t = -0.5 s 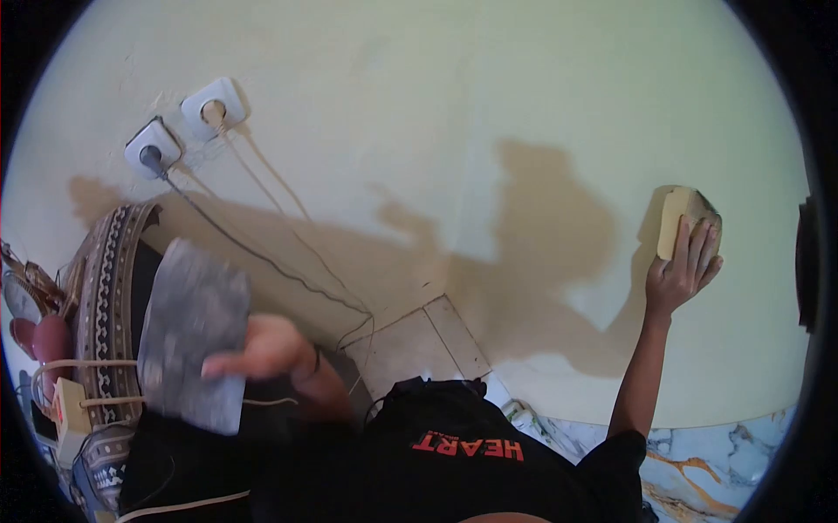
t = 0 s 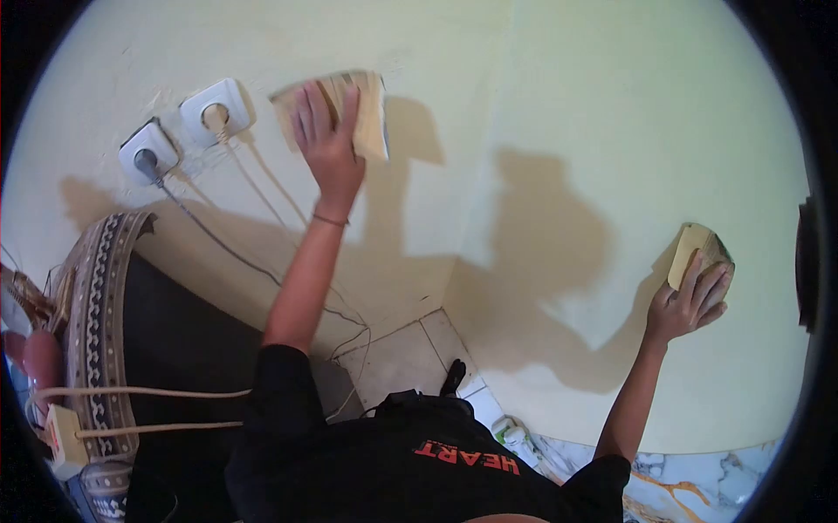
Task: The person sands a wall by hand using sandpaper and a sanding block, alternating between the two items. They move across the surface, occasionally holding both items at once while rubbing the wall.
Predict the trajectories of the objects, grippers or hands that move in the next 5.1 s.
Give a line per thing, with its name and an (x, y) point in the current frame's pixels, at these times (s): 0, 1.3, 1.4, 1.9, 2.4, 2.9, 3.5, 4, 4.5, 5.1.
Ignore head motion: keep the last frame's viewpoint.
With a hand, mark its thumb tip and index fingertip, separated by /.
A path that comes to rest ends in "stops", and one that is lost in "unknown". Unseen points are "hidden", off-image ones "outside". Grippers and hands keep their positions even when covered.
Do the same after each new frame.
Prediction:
gray sandpaper sheet with tan backing: (338, 115) (621, 171) (606, 98) (604, 82) (591, 55) (601, 78) (584, 52) (604, 96) (615, 160) (588, 195)
left hand: (341, 128)/(353, 85) (633, 178)/(648, 149) (623, 125)/(623, 89) (617, 103)/(620, 71) (607, 90)/(610, 52) (619, 94)/(606, 62) (603, 78)/(602, 47) (619, 99)/(618, 71) (611, 143)/(626, 119) (593, 201)/(606, 181)

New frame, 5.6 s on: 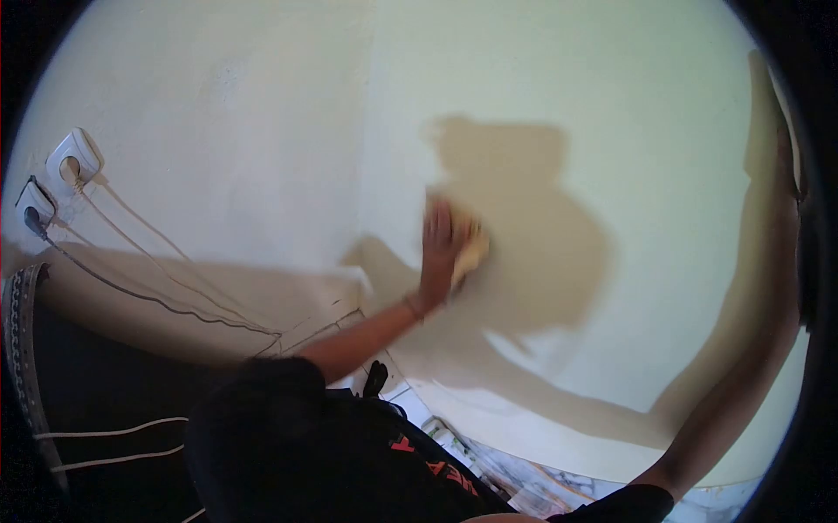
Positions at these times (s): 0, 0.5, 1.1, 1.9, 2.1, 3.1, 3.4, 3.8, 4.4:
gray sandpaper sheet with tan backing: (458, 239) (451, 117) (505, 236) (515, 368) (515, 387) (615, 420) (618, 423) (587, 436) (464, 385)
tan folded sandpaper block: hidden hidden hidden hidden hidden (624, 453) (620, 458) (659, 447) (541, 444)
left hand: (467, 241)/(464, 208) (477, 150)/(459, 105) (556, 244)/(523, 183) unknown

